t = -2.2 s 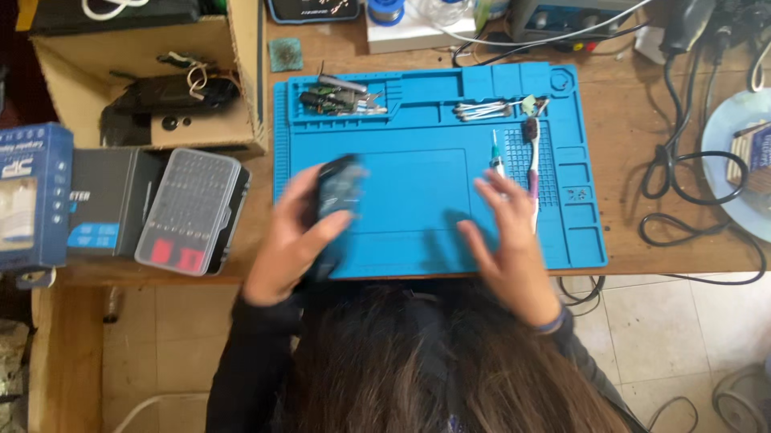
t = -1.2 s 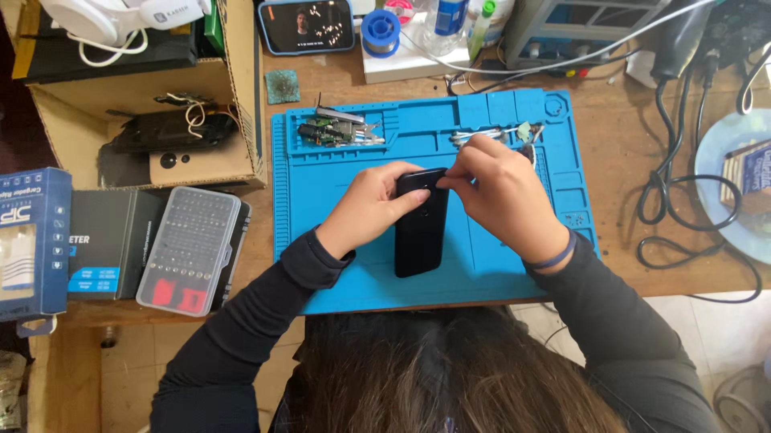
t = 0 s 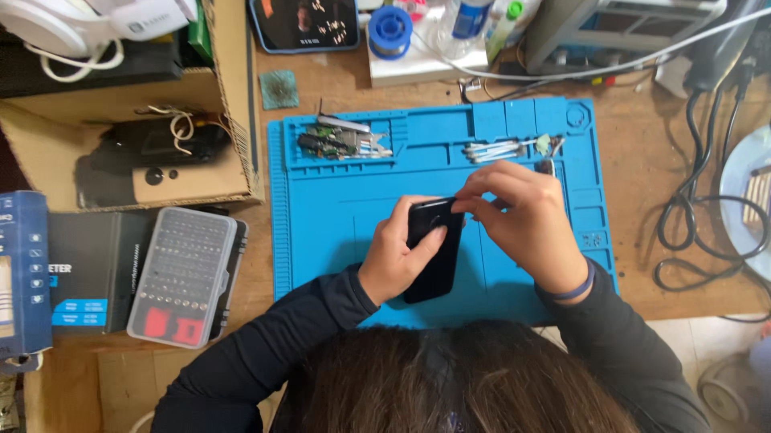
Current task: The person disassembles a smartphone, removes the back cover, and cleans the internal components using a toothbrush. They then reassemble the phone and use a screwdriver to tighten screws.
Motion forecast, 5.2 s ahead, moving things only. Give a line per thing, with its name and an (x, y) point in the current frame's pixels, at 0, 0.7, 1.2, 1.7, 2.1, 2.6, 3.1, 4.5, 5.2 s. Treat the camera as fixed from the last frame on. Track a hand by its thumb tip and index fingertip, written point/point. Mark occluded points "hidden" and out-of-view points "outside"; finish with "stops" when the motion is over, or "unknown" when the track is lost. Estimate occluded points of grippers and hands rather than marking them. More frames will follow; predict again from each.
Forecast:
black Motorola smartphone: (432, 248) (437, 237) (444, 243) (446, 238) (444, 230) (432, 234) (429, 233) (383, 186) (398, 228)
black phone back cover: (432, 248) (436, 242) (443, 249) (448, 246) (445, 237) (433, 239) (434, 237) (462, 269) (495, 246)
left hand: (446, 230)/(442, 206) (441, 249)/(440, 221) (438, 256)/(452, 229) (446, 249)/(451, 224) (441, 247)/(450, 213) (446, 251)/(451, 212) (451, 276)/(465, 200) (366, 161)/(368, 131) (406, 201)/(404, 177)
right hand: (456, 198)/(458, 198) (461, 220)/(478, 221) (466, 225)/(483, 226) (453, 237)/(489, 228) (447, 243)/(473, 218) (437, 249)/(442, 241) (457, 237)/(443, 248) (541, 296)/(485, 265) (543, 237)/(551, 209)

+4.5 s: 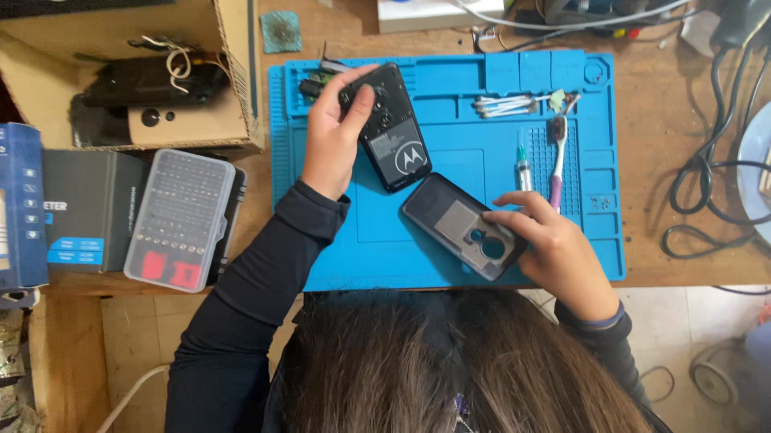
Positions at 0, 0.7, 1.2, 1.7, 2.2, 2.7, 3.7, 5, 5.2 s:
black Motorola smartphone: (385, 127) (398, 177) (410, 196) (413, 205) stops
black phone back cover: (464, 226) (500, 202) (482, 192) (468, 193) (468, 207) stops
left hand: (369, 95)/(372, 66) (410, 147)/(408, 120) (424, 168)/(429, 137) (427, 172)/(429, 131) (425, 257)/(443, 176) (431, 251)/(444, 176) (423, 259)/(437, 186) (422, 250)/(436, 190) (426, 245)/(438, 180)
right hand: (544, 251)/(488, 217) (551, 189)/(562, 157) (476, 132)/(467, 135) (462, 144)/(473, 122) (458, 258)/(439, 205) (466, 250)/(440, 208) (509, 117)/(518, 99) (510, 103)/(522, 109) (522, 97)/(518, 98)

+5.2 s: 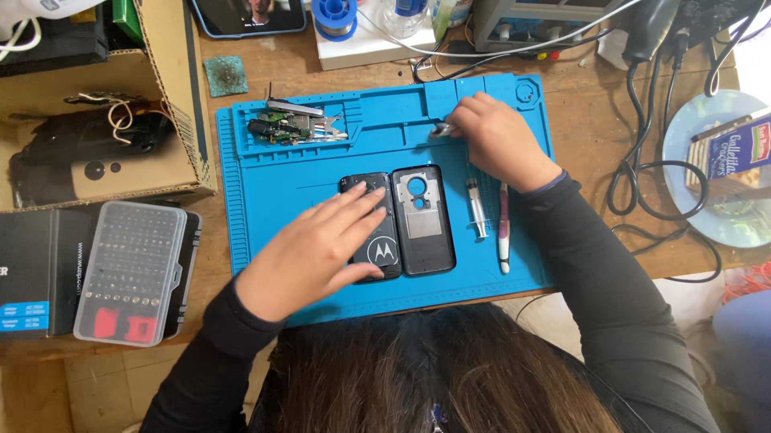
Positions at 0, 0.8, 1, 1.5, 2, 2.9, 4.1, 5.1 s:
bunch of cotton swabs: (445, 130) (484, 97) (487, 96) (537, 79) (583, 65) (586, 66) (388, 120) (395, 122)
left hand: (379, 275)/(384, 212) (418, 171)/(408, 169) (428, 167)/(423, 153) (419, 158)/(418, 165) (497, 99)/(494, 112) (520, 120)/(513, 53) (392, 131)/(389, 135) (401, 135)/(395, 135)
right hand: (459, 126)/(456, 127) (478, 107)/(479, 114) (482, 105)/(481, 110) (522, 82)/(522, 89) (580, 65)/(574, 71) (567, 69)/(560, 82) (383, 128)/(383, 120) (396, 128)/(407, 127)

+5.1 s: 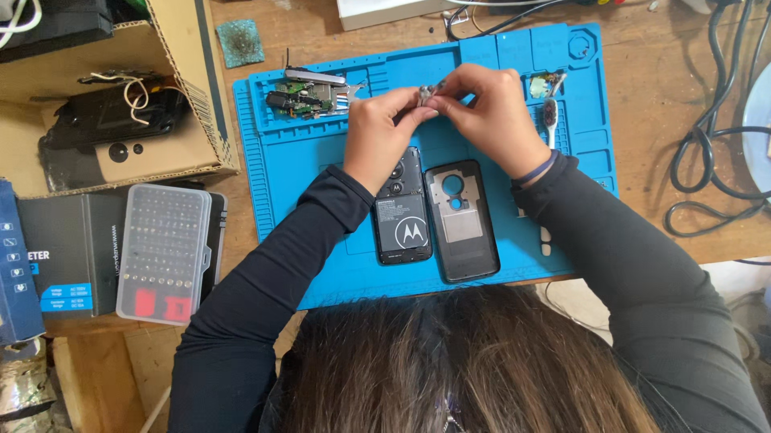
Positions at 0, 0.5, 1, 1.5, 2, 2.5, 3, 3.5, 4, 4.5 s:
bunch of cotton swabs: (428, 94) (381, 64) (333, 68) (335, 64) (338, 84) (324, 83) stops
pink and white toothbrush: (551, 130) (551, 130) (551, 130) (551, 130) (551, 130) (557, 178) (580, 170) (559, 86) (516, 80) (534, 78)
left hand: (434, 107)/(427, 108) (386, 70)/(387, 53) (303, 70)/(326, 62) (302, 73)/(328, 59) (313, 84)/(330, 58) (421, 133)/(417, 125) (509, 180)/(528, 175) (503, 185)/(508, 187) (510, 231)/(499, 204) (515, 221)/(501, 200)
right hand: (428, 100)/(442, 98) (428, 116)/(414, 80) (489, 71)/(486, 61) (489, 75)/(485, 69) (496, 90)/(503, 90) (543, 186)/(585, 195) (560, 194)/(579, 188) (565, 108)/(580, 89) (528, 96)/(529, 86) (563, 79)/(548, 88)

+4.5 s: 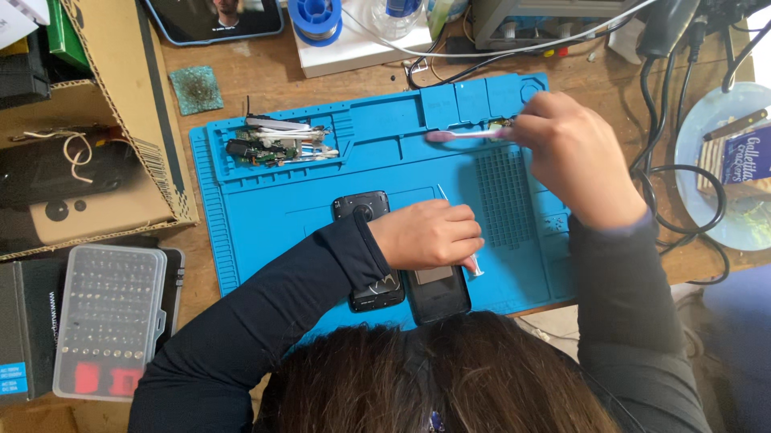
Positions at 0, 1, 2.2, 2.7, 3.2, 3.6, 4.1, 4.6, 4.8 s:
pink and white toothbrush: (494, 133) (495, 141) (477, 153) (472, 136) (490, 132) (507, 132) (522, 137) (561, 139) (535, 152)
right hand: (519, 130)/(507, 138) (530, 144)/(510, 155) (499, 161)/(497, 166) (505, 139)/(496, 150) (504, 131)/(491, 139) (532, 134)/(509, 136) (551, 144)/(517, 140) (598, 136)/(553, 139) (584, 165)/(529, 154)

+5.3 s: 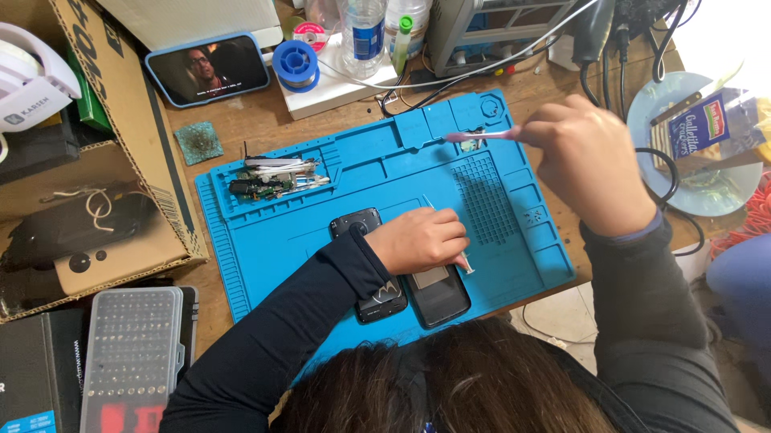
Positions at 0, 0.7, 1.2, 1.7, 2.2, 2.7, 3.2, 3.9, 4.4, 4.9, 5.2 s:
pink and white toothbrush: (513, 135) (513, 152) (455, 191) (496, 184) (469, 194) (486, 182) (481, 190) (411, 199) (427, 195) (438, 172) (431, 189)
left hand: (473, 264)/(454, 246) (471, 266)/(455, 246) (473, 264)/(456, 251) (472, 263)/(462, 250) (470, 262)/(463, 248) (468, 261)/(460, 250) (467, 260)/(462, 248) (461, 254)/(447, 259) (456, 255)/(445, 259) (469, 262)/(461, 248) (472, 266)/(462, 246)
right hand: (541, 130)/(510, 137) (543, 160)/(516, 164) (472, 209)/(452, 193) (510, 208)/(494, 184) (478, 213)/(466, 195) (504, 214)/(486, 186) (490, 214)/(476, 192) (437, 209)/(410, 204) (451, 206)/(423, 202) (456, 183)/(444, 185) (449, 191)/(441, 191)

